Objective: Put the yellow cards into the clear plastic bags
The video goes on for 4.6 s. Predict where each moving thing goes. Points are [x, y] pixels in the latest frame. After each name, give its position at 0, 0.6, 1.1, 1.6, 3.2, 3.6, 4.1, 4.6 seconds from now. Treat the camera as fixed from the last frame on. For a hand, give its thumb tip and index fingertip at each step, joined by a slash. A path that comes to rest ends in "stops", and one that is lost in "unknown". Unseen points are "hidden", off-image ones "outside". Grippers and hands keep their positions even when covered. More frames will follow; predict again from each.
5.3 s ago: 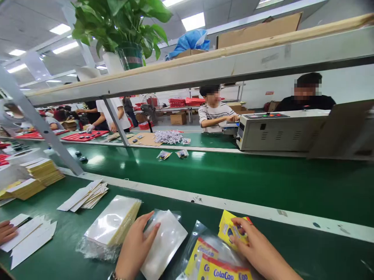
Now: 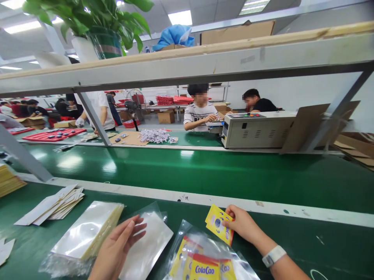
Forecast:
yellow ColaCao card: [221, 225] [224, 222] [216, 222] [189, 235] [187, 250] [193, 267] stops
clear plastic bag: [144, 237] [151, 232] [175, 247] [179, 256] [179, 255] [193, 257] stops
yellow ColaCao card: hidden [215, 217] [215, 217] [215, 217] [215, 217] [218, 222] [223, 218] [225, 218]
clear plastic bag: hidden hidden [139, 242] [139, 242] [139, 242] [143, 247] [139, 241] [148, 239]
left hand: [133, 222]/[136, 219] [154, 221]/[161, 220] [184, 241]/[186, 235] [176, 241]/[180, 239] unknown
right hand: [225, 223]/[227, 218] [229, 221]/[233, 221] [229, 224]/[226, 217] [200, 234]/[195, 236] [196, 242]/[196, 243] [222, 232]/[225, 215] [227, 227]/[227, 221] [230, 215]/[232, 217]

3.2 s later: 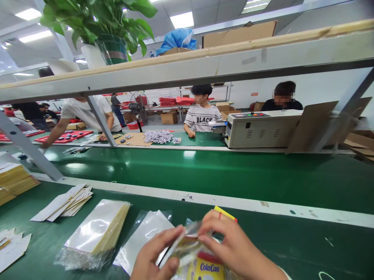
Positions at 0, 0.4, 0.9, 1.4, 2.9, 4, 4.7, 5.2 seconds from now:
yellow ColaCao card: [192, 246] [198, 264] [198, 264] [198, 264] [198, 264] hidden hidden hidden
clear plastic bag: [184, 250] [197, 253] [197, 253] [197, 253] [197, 253] hidden hidden hidden
yellow ColaCao card: [225, 215] [222, 220] [227, 217] [229, 216] [199, 240] [189, 270] stops
clear plastic bag: [145, 237] [149, 243] [145, 236] [153, 235] [186, 250] [190, 259] stops
yellow ColaCao card: hidden hidden hidden hidden [221, 209] [227, 216] [229, 213] [225, 216]
right hand: [200, 239]/[200, 240] [226, 231]/[229, 214] [231, 227]/[231, 220] [234, 214]/[236, 216] [220, 234]/[206, 241] [232, 227]/[233, 216] [239, 210]/[234, 211] [235, 216]/[236, 212]

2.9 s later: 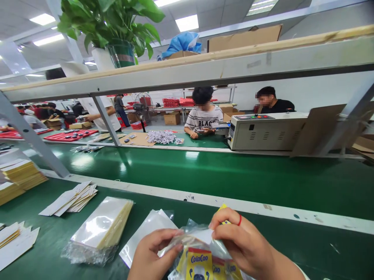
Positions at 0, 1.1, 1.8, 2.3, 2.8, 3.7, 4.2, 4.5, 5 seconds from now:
yellow ColaCao card: [203, 236] [194, 263] [194, 263] [194, 263] [194, 263] [194, 263] [194, 263] [194, 263] hidden
clear plastic bag: [190, 245] [194, 252] [194, 252] [194, 252] [194, 252] [194, 252] [194, 252] [194, 252] hidden
yellow ColaCao card: [223, 209] [229, 218] [231, 214] [227, 217] [200, 223] [198, 239] [200, 237] [202, 239] [196, 272]
clear plastic bag: [149, 233] [153, 237] [148, 239] [151, 235] [169, 243] [180, 254] [182, 259] [184, 262] [186, 267]
left hand: [182, 244]/[182, 236] [142, 226]/[139, 228] [137, 222]/[145, 223] [137, 223]/[145, 213] [175, 245]/[175, 232] [174, 255]/[174, 239] unknown
right hand: [222, 233]/[208, 240] [234, 229]/[235, 218] [241, 211]/[237, 212] [237, 217]/[238, 214] [224, 228]/[224, 222] [226, 227]/[220, 230] [227, 230]/[216, 235] [227, 230]/[216, 234] [189, 268]/[184, 252]

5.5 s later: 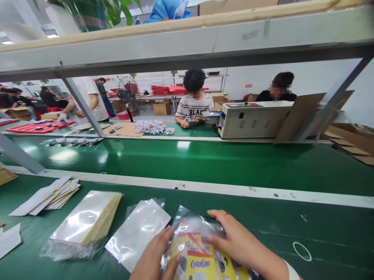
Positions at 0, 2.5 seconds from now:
left hand: [174, 256]/[174, 231] outside/[10, 272]
right hand: [213, 238]/[209, 216] [75, 212]/[88, 207]

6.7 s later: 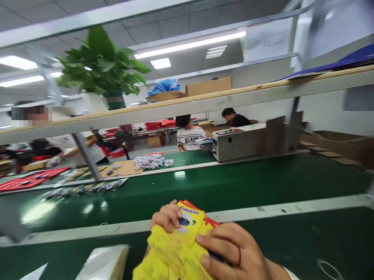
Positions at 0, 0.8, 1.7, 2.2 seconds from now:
stack of yellow ColaCao cards: [176, 247] [265, 224] [270, 238] [273, 240]
right hand: [213, 266]/[204, 256] [279, 235]/[267, 223] [272, 220]/[269, 214] [268, 219]/[266, 217]

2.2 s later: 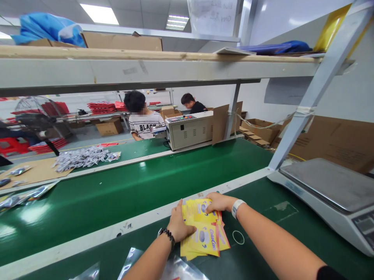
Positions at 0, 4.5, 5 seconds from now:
stack of yellow ColaCao cards: [203, 228] [187, 238] [187, 238]
left hand: [194, 231]/[180, 201] outside unknown
right hand: [202, 208]/[201, 206] [177, 271]/[174, 256] [210, 210]/[215, 213]

